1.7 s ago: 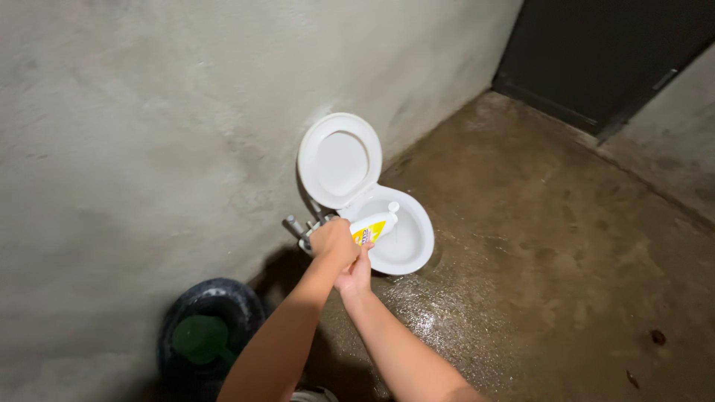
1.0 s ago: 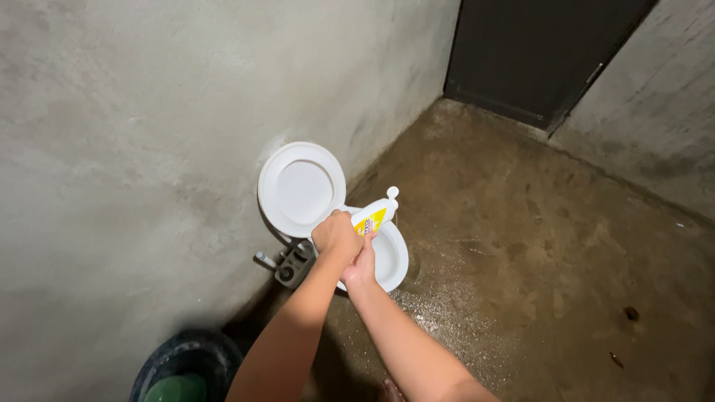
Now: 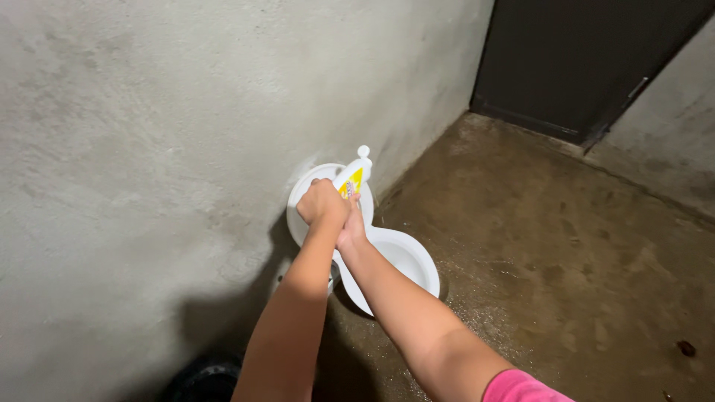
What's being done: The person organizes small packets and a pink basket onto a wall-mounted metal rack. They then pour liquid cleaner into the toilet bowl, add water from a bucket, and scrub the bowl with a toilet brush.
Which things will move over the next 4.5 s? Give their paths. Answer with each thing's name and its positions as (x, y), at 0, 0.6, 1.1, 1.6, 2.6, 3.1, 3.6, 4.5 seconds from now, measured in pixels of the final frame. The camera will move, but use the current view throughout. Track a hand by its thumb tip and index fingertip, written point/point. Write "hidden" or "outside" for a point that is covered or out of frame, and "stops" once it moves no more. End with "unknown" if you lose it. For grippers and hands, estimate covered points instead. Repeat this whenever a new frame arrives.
white and yellow cleaner bottle: (350, 181) (317, 202) (304, 250) (345, 241) (669, 224) outside outside outside
left hand: (359, 198)/(330, 195) (326, 216)/(291, 217) (311, 269)/(298, 266) (354, 272)/(345, 253) outside outside outside outside
right hand: (358, 192)/(331, 188) (329, 211)/(300, 210) (315, 245)/(296, 257) (348, 255)/(347, 250) (665, 235)/(656, 230) outside outside outside

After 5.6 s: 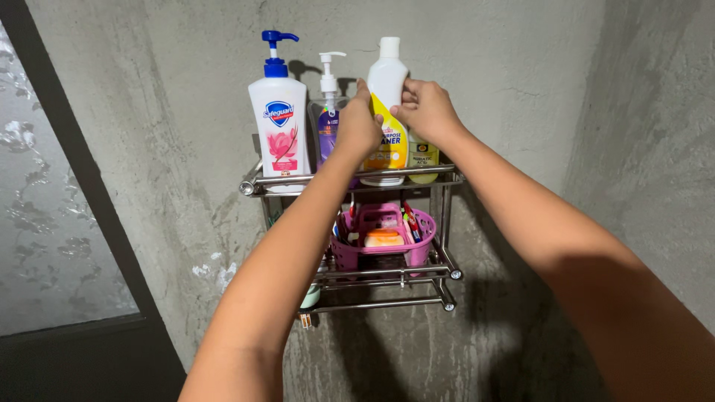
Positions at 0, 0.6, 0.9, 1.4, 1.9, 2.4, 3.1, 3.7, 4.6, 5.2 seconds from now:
left hand: (376, 118)/(357, 78) (372, 110)/(370, 64) (359, 130)/(353, 83) (376, 172)/(369, 157) (382, 174)/(372, 154) (372, 177)/(356, 139) (217, 301)/(163, 264) unknown
right hand: (393, 110)/(394, 84) (396, 101)/(410, 56) (404, 123)/(420, 77) (420, 154)/(465, 99) (425, 161)/(465, 109) (411, 173)/(431, 124) (241, 290)/(232, 227) unknown

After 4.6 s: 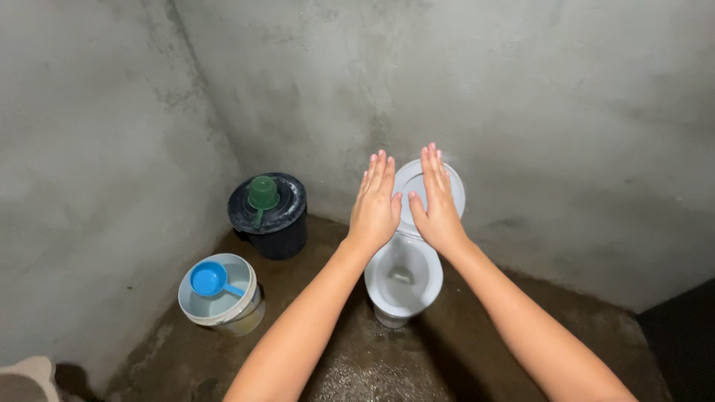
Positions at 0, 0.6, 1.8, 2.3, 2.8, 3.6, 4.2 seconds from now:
toilet brush with round grey head: (351, 221) (351, 221) (351, 221) (346, 225) (339, 234) (352, 254) (310, 271)
left hand: (397, 194)/(390, 159) (322, 170)/(319, 147) (327, 209)/(334, 203) (337, 204)/(341, 208) (337, 216)/(339, 220) (325, 244)/(333, 243) (279, 271)/(289, 267)
right hand: (414, 194)/(426, 150) (328, 176)/(336, 145) (331, 210)/(339, 200) (331, 197)/(335, 194) (311, 194)/(314, 197) (329, 242)/(327, 247) (279, 265)/(276, 272)

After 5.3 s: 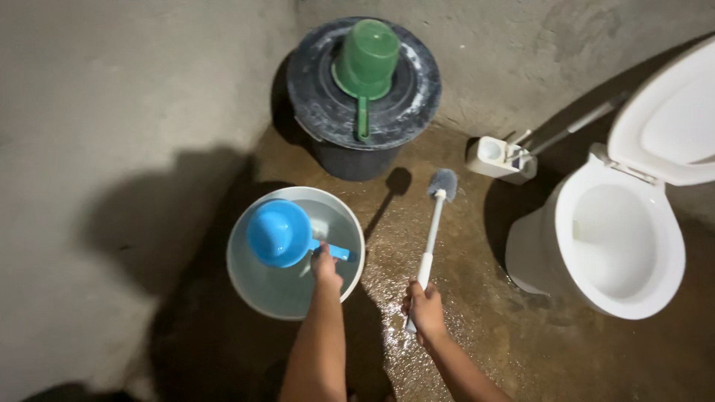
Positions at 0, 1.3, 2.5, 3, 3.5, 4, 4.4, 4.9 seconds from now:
toilet brush with round grey head: (429, 248) (526, 354) outside outside outside (552, 379) (547, 368) (565, 366)
blue water dipper: (283, 234) outside outside outside (482, 370) (386, 345) (399, 382) outside
left hand: (324, 239)/(321, 242) outside (577, 398)/(554, 385) (569, 372)/(560, 384) (447, 354)/(453, 368) (373, 333)/(385, 340) (408, 337)/(401, 335) (578, 397)/(568, 396)
right hand: (413, 281)/(412, 287) (524, 326)/(511, 334) outside outside outside outside (555, 395)/(543, 394) outside

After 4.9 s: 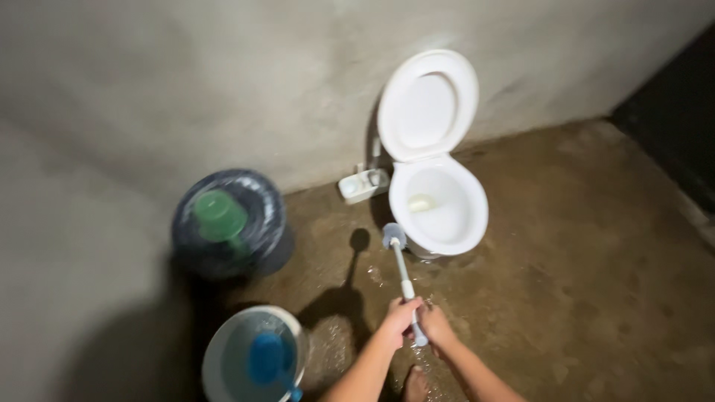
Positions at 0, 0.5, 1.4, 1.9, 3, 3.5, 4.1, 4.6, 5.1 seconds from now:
toilet brush with round grey head: (404, 281) (405, 264) (395, 220) (452, 278) (451, 200) (451, 204) (447, 223) (443, 226) (441, 215)
left hand: (418, 297)/(416, 301) (401, 270)/(401, 294) (384, 240)/(387, 224) (435, 300)/(434, 293) (439, 228)/(441, 211) (438, 228)/(440, 211) (444, 239)/(445, 224) (439, 240)/(443, 223) (439, 198)/(434, 194)
right hand: (419, 302)/(408, 314) (409, 301)/(415, 288) (384, 260)/(393, 255) (431, 281)/(441, 278) (436, 222)/(439, 204) (438, 217)/(436, 206) (444, 229)/(442, 217) (443, 228)/(441, 219) (439, 219)/(439, 216)

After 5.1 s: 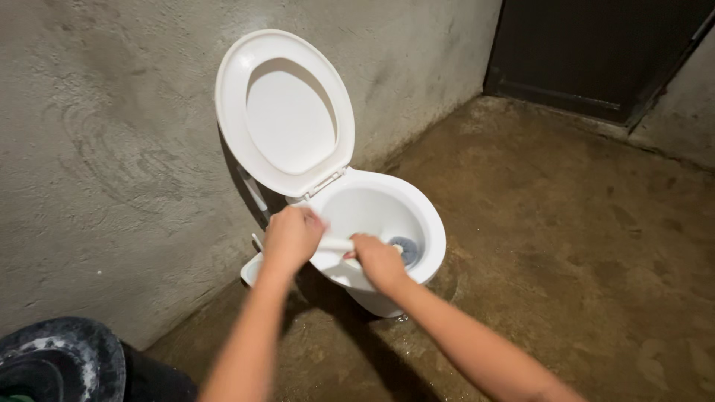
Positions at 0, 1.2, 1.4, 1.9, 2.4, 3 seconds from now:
toilet brush with round grey head: (349, 245) (355, 236) (369, 211) (403, 240) (387, 230) (413, 218)
left hand: (327, 220)/(319, 219) (324, 193)/(326, 216) (360, 158)/(362, 175) (431, 193)/(419, 214) (425, 193)/(414, 209) (441, 171)/(429, 190)
right hand: (351, 252)/(349, 248) (368, 246)/(364, 244) (385, 216)/(376, 211) (394, 245)/(396, 227) (376, 234)/(378, 222) (397, 222)/(397, 202)

